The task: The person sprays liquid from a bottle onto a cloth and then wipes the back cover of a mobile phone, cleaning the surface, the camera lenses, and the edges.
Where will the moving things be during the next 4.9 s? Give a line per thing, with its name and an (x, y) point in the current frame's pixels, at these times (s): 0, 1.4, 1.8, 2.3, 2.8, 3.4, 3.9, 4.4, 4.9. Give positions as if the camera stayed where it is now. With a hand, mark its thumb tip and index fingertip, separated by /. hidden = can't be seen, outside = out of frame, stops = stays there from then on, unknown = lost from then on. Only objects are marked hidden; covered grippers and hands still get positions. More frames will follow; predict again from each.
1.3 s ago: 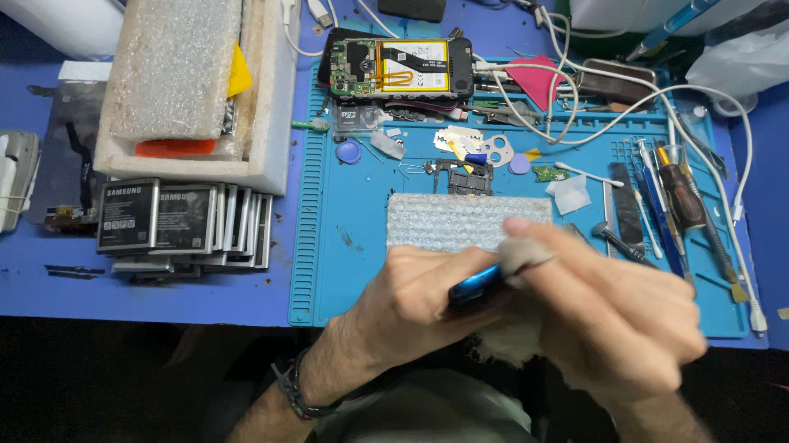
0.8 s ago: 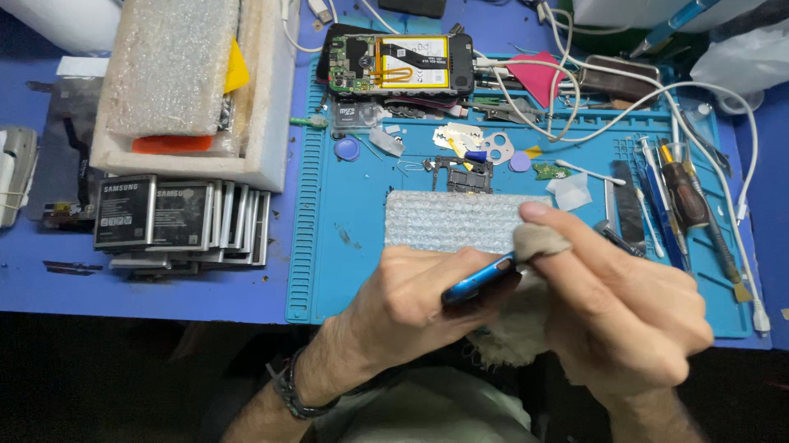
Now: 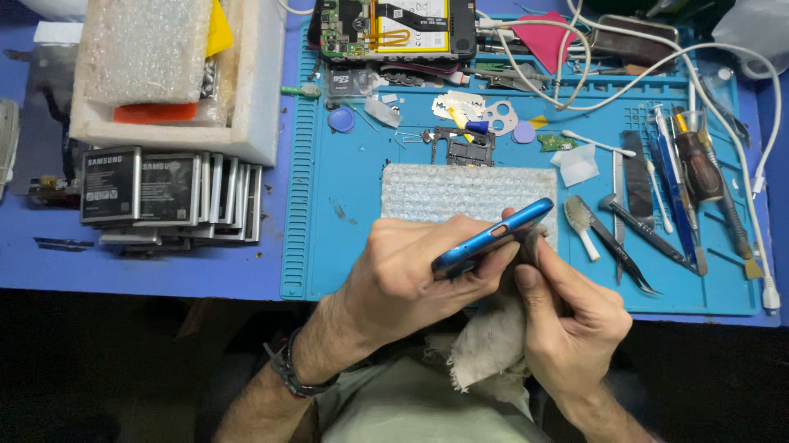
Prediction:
blue and black phone back cover: (492, 240) (562, 252) (488, 267) (475, 253) (460, 258) (441, 262) (459, 254) (449, 269) (464, 271)
grey frayed cloth: (493, 335) (597, 309) (534, 320) (524, 315) (522, 317) (488, 314) (474, 317) (480, 321) (407, 333)
left hand: (502, 249)/(496, 244) (530, 276)/(536, 248) (468, 274)/(456, 268) (471, 269)/(440, 260) (457, 280)/(437, 257) (437, 279)/(430, 273) (436, 275)/(414, 278) (430, 284)/(442, 267) (412, 287)/(434, 279)
right hand: (526, 267)/(541, 239) (644, 231)/(665, 229) (552, 256)/(554, 244) (542, 247)/(520, 238) (543, 256)/(530, 252) (504, 258)/(492, 250) (494, 255)/(477, 247) (497, 255)/(494, 260) (416, 275)/(411, 278)

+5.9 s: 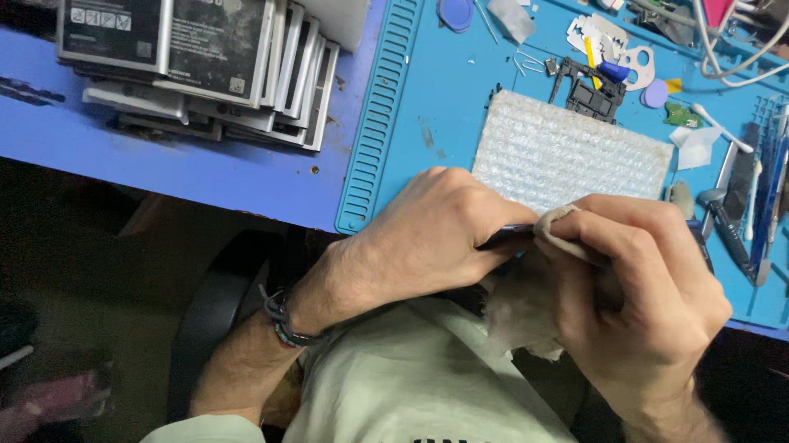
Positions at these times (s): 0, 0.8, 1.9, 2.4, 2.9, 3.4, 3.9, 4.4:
blue and black phone back cover: (520, 234) (518, 234) (591, 225) (618, 222) (577, 224) (561, 224) (698, 195) (760, 225)
grey frayed cloth: (523, 308) (528, 307) (547, 298) (523, 290) (642, 287) (663, 289) (638, 295) (745, 305)
left hand: (516, 244)/(509, 245) (512, 245)/(490, 243) (533, 236)/(507, 242) (501, 238)/(509, 241) (535, 240)/(558, 222) (540, 238)/(544, 228) (712, 219)/(728, 177) (762, 242)/(731, 238)
right hand: (564, 221)/(560, 225) (556, 227)/(548, 227) (574, 233)/(555, 239) (555, 223)/(526, 233) (700, 225)/(677, 229) (713, 226)/(686, 227) (673, 235)/(683, 232) outside

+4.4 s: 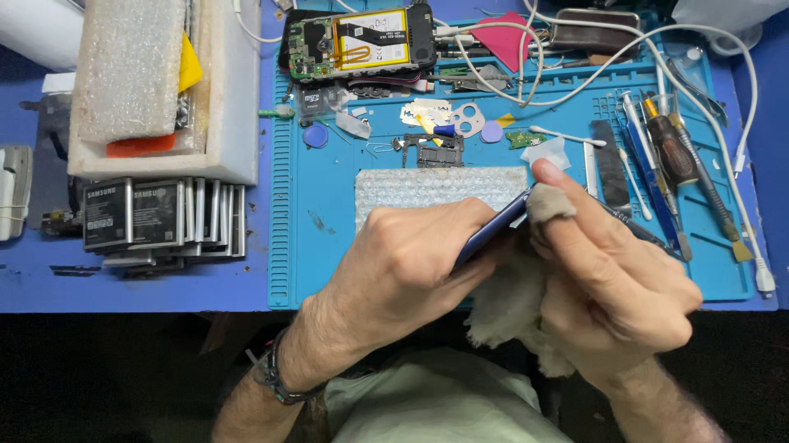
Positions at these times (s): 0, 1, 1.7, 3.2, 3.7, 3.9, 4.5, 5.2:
blue and black phone back cover: (493, 230) (489, 242) (468, 244) (436, 220) (448, 236) (430, 235) (428, 252) (435, 251)
grey frayed cloth: (512, 295) (520, 283) (462, 313) (471, 300) (475, 300) (462, 305) (458, 307) (532, 304)
left hand: (501, 243)/(477, 246) (501, 250)/(485, 248) (475, 238)/(472, 248) (456, 226)/(443, 239) (464, 240)/(451, 253) (452, 240)/(441, 245) (446, 250)/(436, 253) (370, 267)/(371, 240)
right hand: (548, 226)/(540, 211) (580, 218)/(575, 202) (487, 271)/(475, 223) (497, 233)/(494, 200) (506, 221)/(499, 186) (492, 236)/(490, 203) (482, 236)/(472, 199) (549, 242)/(539, 243)

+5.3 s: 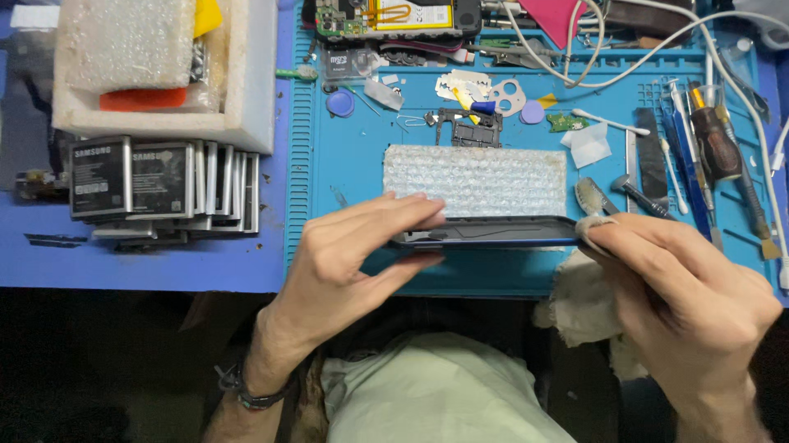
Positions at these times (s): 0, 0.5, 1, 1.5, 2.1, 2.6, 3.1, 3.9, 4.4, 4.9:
blue and black phone back cover: (488, 233) (520, 223) (511, 219) (514, 236) (492, 238) (425, 223) (474, 340) (478, 337) stops
grey frayed cloth: (582, 299) (497, 244) (553, 293) (553, 312) (576, 309) (519, 321) (547, 247) (491, 256) (480, 289) (479, 278)
left hand: (435, 253)/(435, 211) (445, 235)/(446, 242) (461, 234)/(449, 227) (461, 242)/(461, 238) (389, 301)/(367, 126) (318, 203)/(427, 130) (428, 234)/(539, 316) (457, 278)/(529, 327) (466, 259)/(478, 281) (479, 255)/(469, 248)
right hand: (611, 233)/(592, 235) (491, 262)/(462, 236) (594, 236)/(605, 206) (581, 242)/(583, 208) (613, 269)/(594, 264) (540, 305)/(543, 297) (548, 250)/(527, 239) (520, 275)/(469, 250) (514, 306)/(465, 274) (519, 303)/(462, 270)

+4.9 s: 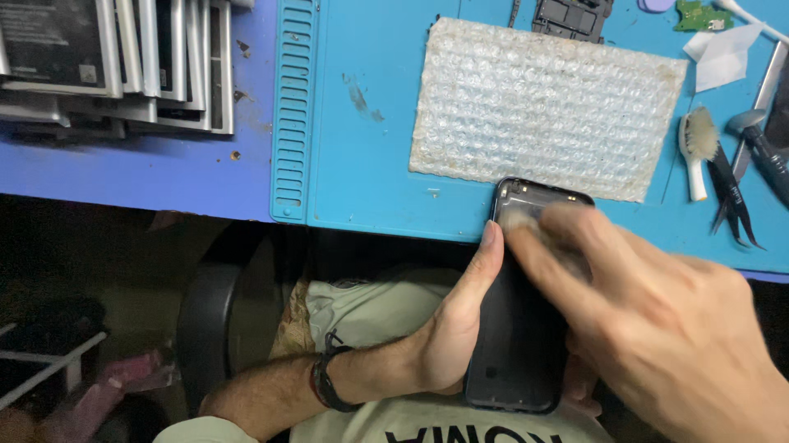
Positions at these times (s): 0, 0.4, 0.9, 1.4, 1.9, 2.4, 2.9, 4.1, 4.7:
blue and black phone back cover: (523, 302) (521, 300) (527, 302) (524, 302) (523, 302) (490, 239) (441, 187) (508, 220) (514, 230)
grey frayed cloth: (533, 231) (549, 210) (570, 217) (552, 207) (614, 285) (702, 294) (705, 290) (654, 294) (645, 294)
small white brush: (697, 148) (697, 148) (697, 148) (697, 148) (697, 148) (697, 148) (665, 195) (575, 163) (576, 175)
left hand: (541, 202)/(533, 193) (496, 225)/(599, 240) (490, 225)/(602, 295) (492, 223)/(599, 258) (483, 227)/(594, 313) (499, 263)/(521, 180) (472, 170)/(485, 126) (392, 23)/(396, 38) (386, 51)/(390, 66)
right hand: (580, 269)/(514, 219) (600, 281)/(531, 220) (602, 287)/(542, 210) (598, 240)/(520, 190) (628, 225)/(560, 204) (686, 172)/(720, 174) (699, 212)/(727, 173) (598, 163)/(608, 168) (595, 167)/(613, 171)

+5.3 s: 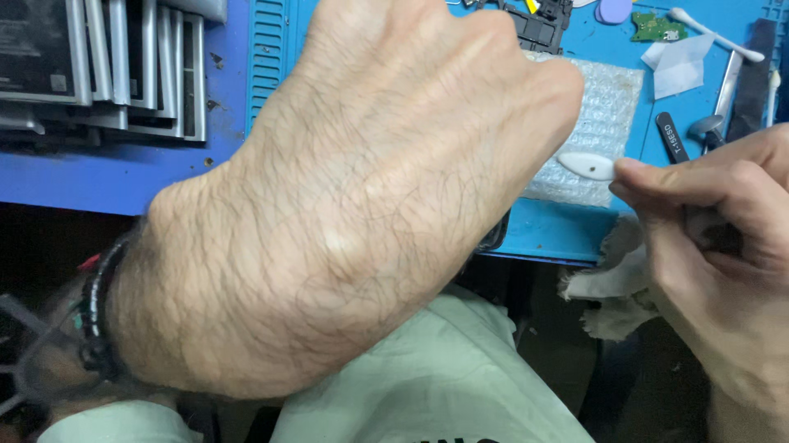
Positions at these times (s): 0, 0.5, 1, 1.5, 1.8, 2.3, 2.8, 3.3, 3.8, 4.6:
blue and black phone back cover: (496, 234) (497, 232) (497, 232) (498, 234) (496, 233) (493, 236) (491, 238) (490, 231) (494, 217) (426, 224)
grey frayed cloth: (616, 281) (610, 296) (607, 301) (610, 291) (605, 300) (601, 299) (600, 298) (606, 296) (593, 302) (680, 245)
small white brush: (593, 167) (547, 181) (541, 173) (560, 172) (537, 184) (534, 193) (524, 218) (535, 224) (520, 236) (665, 156)
left hand: (424, 100)/(431, 129) (455, 127)/(465, 167) (480, 136)/(481, 172) (478, 137)/(476, 169) (487, 136)/(481, 167) (480, 131)/(479, 169) (482, 136)/(478, 174) (455, 147)/(447, 180) (455, 138)/(443, 165) (444, 188)/(465, 146)
right hand: (610, 171)/(625, 181) (572, 172)/(584, 180) (567, 175)/(578, 185) (584, 172)/(591, 180) (573, 175)/(586, 183) (578, 180)/(579, 183) (585, 196)/(570, 189) (596, 197)/(586, 196) (590, 213)/(573, 209) (775, 214)/(770, 205)

